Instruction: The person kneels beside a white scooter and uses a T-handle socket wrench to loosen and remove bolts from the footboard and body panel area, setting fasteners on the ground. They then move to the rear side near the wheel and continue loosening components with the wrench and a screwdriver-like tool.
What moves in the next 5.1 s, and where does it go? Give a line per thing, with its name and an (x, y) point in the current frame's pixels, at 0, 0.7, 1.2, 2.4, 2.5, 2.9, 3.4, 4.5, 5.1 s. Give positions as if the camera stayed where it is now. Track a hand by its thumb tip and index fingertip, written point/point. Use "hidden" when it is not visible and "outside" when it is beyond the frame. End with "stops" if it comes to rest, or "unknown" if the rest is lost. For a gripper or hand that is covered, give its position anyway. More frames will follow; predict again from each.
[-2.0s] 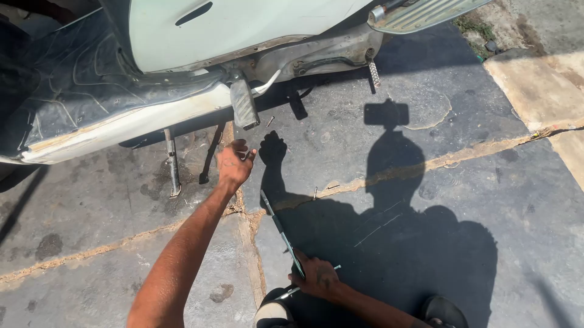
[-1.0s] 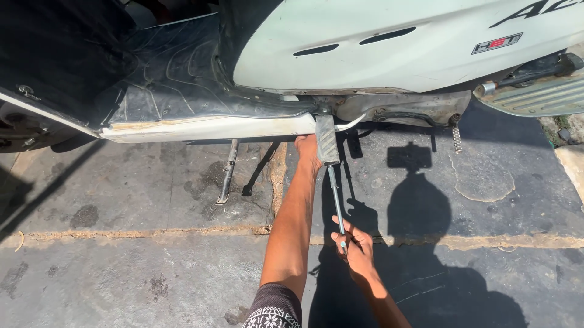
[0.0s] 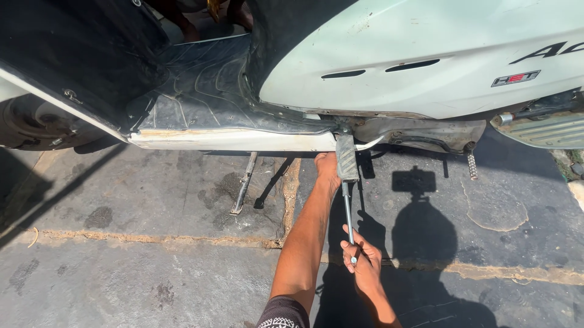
steel T-handle socket wrench: (349, 223) (354, 221) (359, 223) (360, 215) (358, 215) (358, 214) (356, 219) (368, 216) (367, 215)
left hand: (340, 145)/(342, 146) (338, 148)/(341, 153) (335, 147)/(337, 149) (343, 160)/(347, 153) (343, 158)/(345, 153) (352, 155)/(355, 150) (346, 262)/(342, 254) (364, 258)/(374, 233) (364, 256)/(374, 237)
right hand: (343, 244)/(344, 226) (360, 236)/(347, 227) (370, 235)/(353, 226) (390, 225)/(356, 218) (386, 224)/(352, 217) (395, 228)/(354, 213) (422, 248)/(394, 230) (425, 227)/(401, 248) (388, 223)/(405, 244)

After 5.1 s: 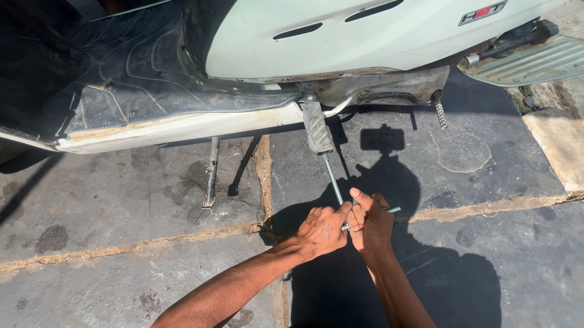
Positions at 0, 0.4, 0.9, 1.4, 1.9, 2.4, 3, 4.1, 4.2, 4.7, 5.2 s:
steel T-handle socket wrench: (336, 188) (334, 183) (334, 187) (334, 190) (331, 178) (334, 186) (321, 149) (333, 176) (337, 176) (357, 202) (359, 185)
grey ribbed folding foot peg: (317, 128) (317, 128) (317, 128) (317, 128) (317, 128) (317, 128) (317, 128) (317, 128) (317, 128) (365, 90) (359, 87)
left hand: (338, 228)/(346, 207) (340, 227)/(346, 201) (339, 229)/(344, 202) (342, 228)/(344, 219) (342, 219)/(342, 208) (345, 223)/(344, 217) (361, 223)/(357, 216) (321, 132)/(303, 126) (313, 128)/(285, 123) (388, 83)/(395, 42) (389, 94)/(371, 62)
right hand: (357, 193)/(376, 211) (352, 200)/(366, 211) (353, 202)/(362, 212) (386, 179)/(376, 192) (415, 188)/(408, 196) (442, 194)/(438, 204) (305, 172)/(294, 170) (350, 196)/(347, 193) (353, 198)/(350, 195) (355, 203)/(348, 206) (352, 189)/(338, 182)

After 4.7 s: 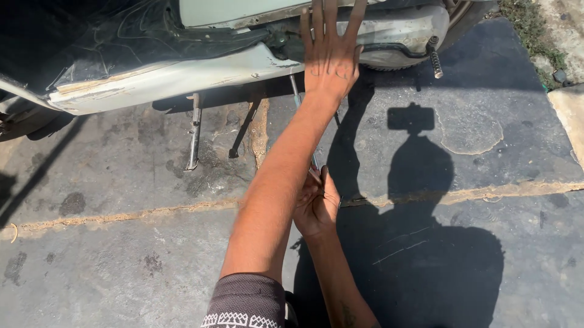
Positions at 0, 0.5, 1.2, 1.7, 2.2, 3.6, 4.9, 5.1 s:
steel T-handle socket wrench: (313, 160) (319, 144) (354, 105) (395, 190) (374, 193) (392, 199) (331, 166) (319, 172)
grey ribbed folding foot peg: (327, 44) (318, 41) (305, 37) stops
left hand: (363, 41)/outside (367, 55)/(349, 21) (280, 163)/(270, 142) (250, 75)/(242, 86) (228, 62)/(233, 76) (233, 73)/(156, 26) (272, 82)/(256, 43) (265, 77)/(264, 49)
right hand: (325, 168)/(316, 170) (324, 154)/(308, 146) (366, 84)/(342, 75) (390, 176)/(354, 176) (376, 208)/(365, 197) unknown

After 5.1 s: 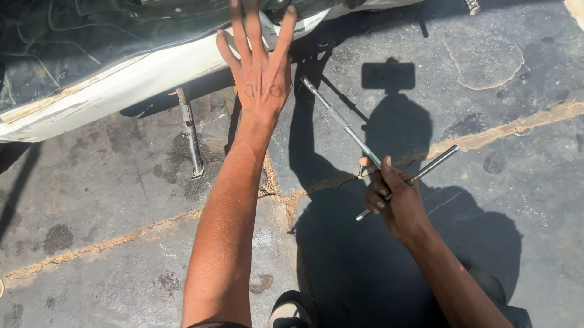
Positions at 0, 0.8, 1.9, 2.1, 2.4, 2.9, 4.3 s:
steel T-handle socket wrench: (358, 142) (357, 148) (320, 119) (318, 116) (320, 120) (328, 125) (334, 114)
left hand: (279, 47)/(280, 9) (264, 28)/(274, 24) (300, 58)/(300, 53) (302, 56)/(303, 46) (303, 55)/(304, 48) (345, 110)/(322, 108) (337, 162)/(336, 163)
right hand: (388, 158)/(360, 168) (386, 164)/(358, 168) (339, 136)/(315, 133) (339, 134)/(314, 130) (339, 132)/(315, 129) (350, 124)/(318, 132) (357, 165)/(387, 155)

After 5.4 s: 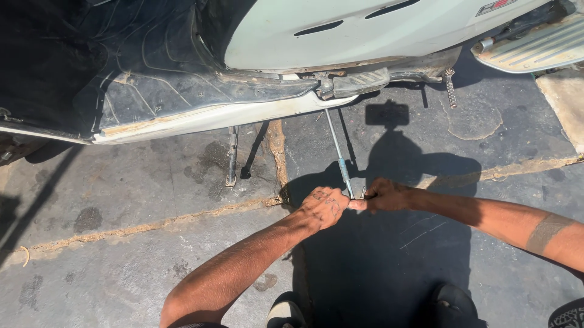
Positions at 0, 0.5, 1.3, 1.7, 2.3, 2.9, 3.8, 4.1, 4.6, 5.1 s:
left hand: (339, 206)/(338, 207) (350, 209)/(352, 202) (351, 219)/(366, 202) (332, 199)/(347, 190) (349, 174)/(349, 178) (354, 165)/(352, 170) (345, 158)/(343, 166) (345, 159)/(343, 168) (345, 159)/(343, 167) (343, 155)/(338, 163)
right hand: (353, 205)/(379, 214) (357, 202)/(361, 200) (362, 202)/(354, 216) (342, 200)/(340, 202) (359, 202)/(369, 197) (364, 203)/(358, 208) (355, 206)/(367, 204) (344, 206)/(353, 203) (364, 203)/(332, 211) (333, 220)/(325, 223)

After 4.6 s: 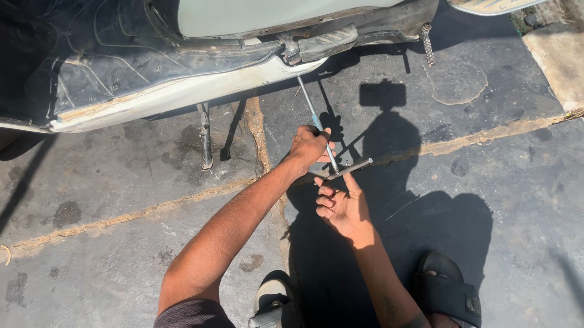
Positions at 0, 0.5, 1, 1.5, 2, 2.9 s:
left hand: (329, 129)/(329, 139) (327, 126)/(324, 135) (324, 126)/(319, 131) (323, 122)/(309, 124) (321, 112)/(313, 119) (290, 82)/(297, 82)
right hand: (351, 172)/(320, 183) (321, 192)/(314, 197) (303, 207)/(306, 192) (338, 175)/(329, 184) (336, 188)/(331, 194) (336, 182)/(329, 176)

